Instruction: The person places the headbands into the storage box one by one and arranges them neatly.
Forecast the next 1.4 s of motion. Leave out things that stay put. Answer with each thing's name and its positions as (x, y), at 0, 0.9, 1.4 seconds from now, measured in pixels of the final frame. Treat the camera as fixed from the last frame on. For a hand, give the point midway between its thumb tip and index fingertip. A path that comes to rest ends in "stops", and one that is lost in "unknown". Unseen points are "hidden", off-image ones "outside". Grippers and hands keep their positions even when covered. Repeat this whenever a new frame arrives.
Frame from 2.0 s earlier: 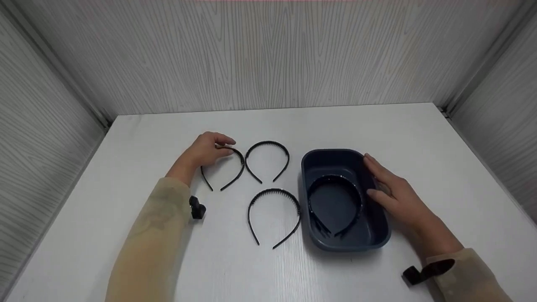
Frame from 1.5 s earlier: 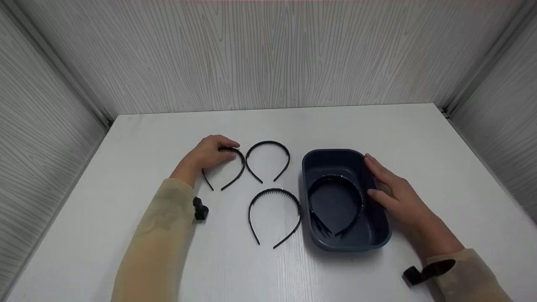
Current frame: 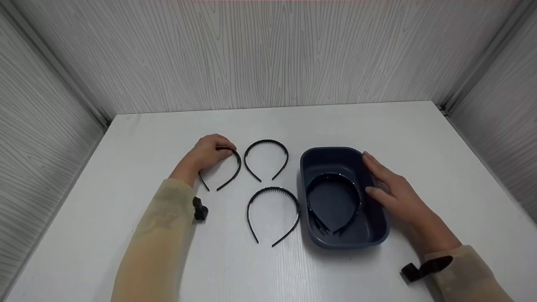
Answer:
black toothed headband: (219, 168) (212, 169) (206, 166)
left hand: (230, 146) (219, 148) (213, 143)

